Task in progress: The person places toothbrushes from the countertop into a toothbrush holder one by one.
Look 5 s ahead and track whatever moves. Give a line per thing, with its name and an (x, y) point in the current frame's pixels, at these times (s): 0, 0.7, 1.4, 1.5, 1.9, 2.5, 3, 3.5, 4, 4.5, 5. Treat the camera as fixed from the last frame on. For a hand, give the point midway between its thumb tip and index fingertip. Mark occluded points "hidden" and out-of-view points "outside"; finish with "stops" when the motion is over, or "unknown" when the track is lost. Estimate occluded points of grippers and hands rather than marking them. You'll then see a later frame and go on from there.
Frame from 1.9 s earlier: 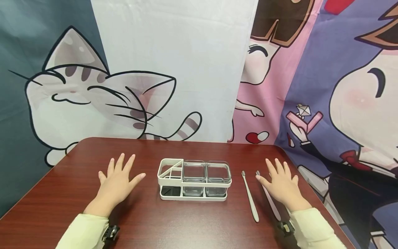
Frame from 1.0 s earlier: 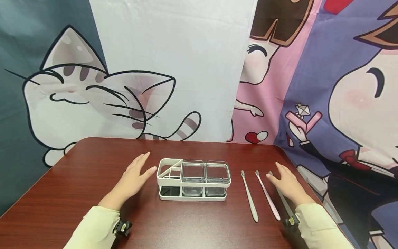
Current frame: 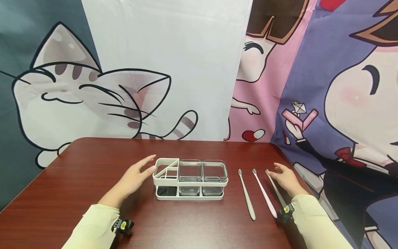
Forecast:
light gray toothbrush: (278, 194) (278, 194) (278, 193) (277, 193) (277, 192) (277, 189) (273, 180) (266, 172) (253, 163) (235, 155) (218, 148)
right hand: (272, 169) (274, 171) (270, 178) (271, 178) (271, 179) (271, 174) (267, 163) (262, 151) (252, 141) (236, 132) (223, 126)

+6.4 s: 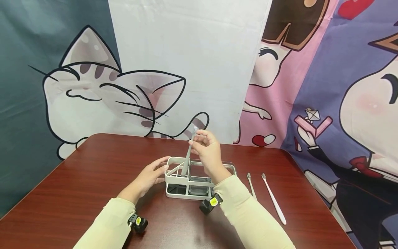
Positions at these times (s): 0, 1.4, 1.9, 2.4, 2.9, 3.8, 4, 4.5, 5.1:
light gray toothbrush: (189, 151) (180, 170) stops
right hand: (191, 138) (178, 158) (178, 158) (177, 155) (194, 150) (231, 152) (236, 153) (251, 156) (262, 162)

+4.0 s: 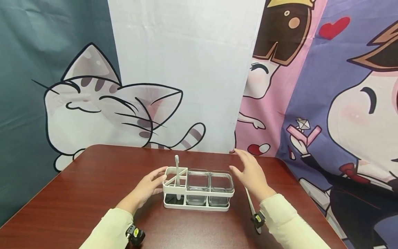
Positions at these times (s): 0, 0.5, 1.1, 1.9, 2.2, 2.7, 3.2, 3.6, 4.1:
right hand: (232, 160) (247, 163) (258, 169) (264, 180) (264, 184) (263, 188) (263, 191) (263, 193) (263, 194)

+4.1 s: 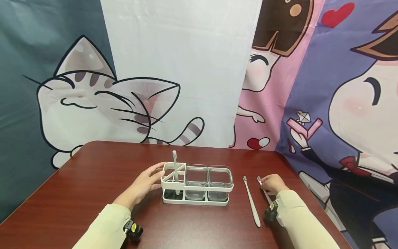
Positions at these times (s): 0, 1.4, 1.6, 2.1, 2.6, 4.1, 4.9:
pink toothbrush: (269, 201) (264, 175) (261, 171) (252, 164) (237, 159) (195, 152) (183, 165)
right hand: (262, 189) (264, 155) (263, 152) (258, 146) (244, 141) (203, 137) (183, 149)

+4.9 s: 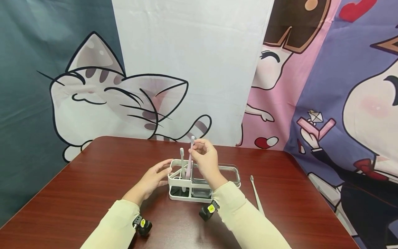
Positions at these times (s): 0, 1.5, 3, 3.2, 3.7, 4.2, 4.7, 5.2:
pink toothbrush: (190, 163) (190, 171) stops
right hand: (190, 147) (190, 160) (212, 163) (218, 163) (232, 160) (245, 160) (253, 166) (255, 173)

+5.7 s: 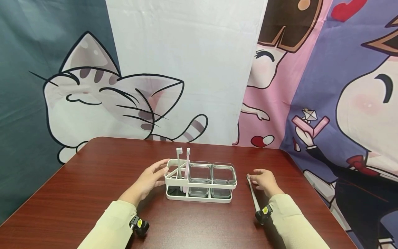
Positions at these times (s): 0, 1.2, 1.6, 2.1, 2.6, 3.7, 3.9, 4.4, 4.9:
pale gray-green toothbrush: (255, 199) (253, 198) (253, 199) (254, 196) (254, 189) (245, 172) (240, 168) (228, 160) (218, 154)
right hand: (252, 175) (250, 185) (250, 185) (250, 178) (250, 170) (247, 149) (247, 146) (242, 141) (236, 136)

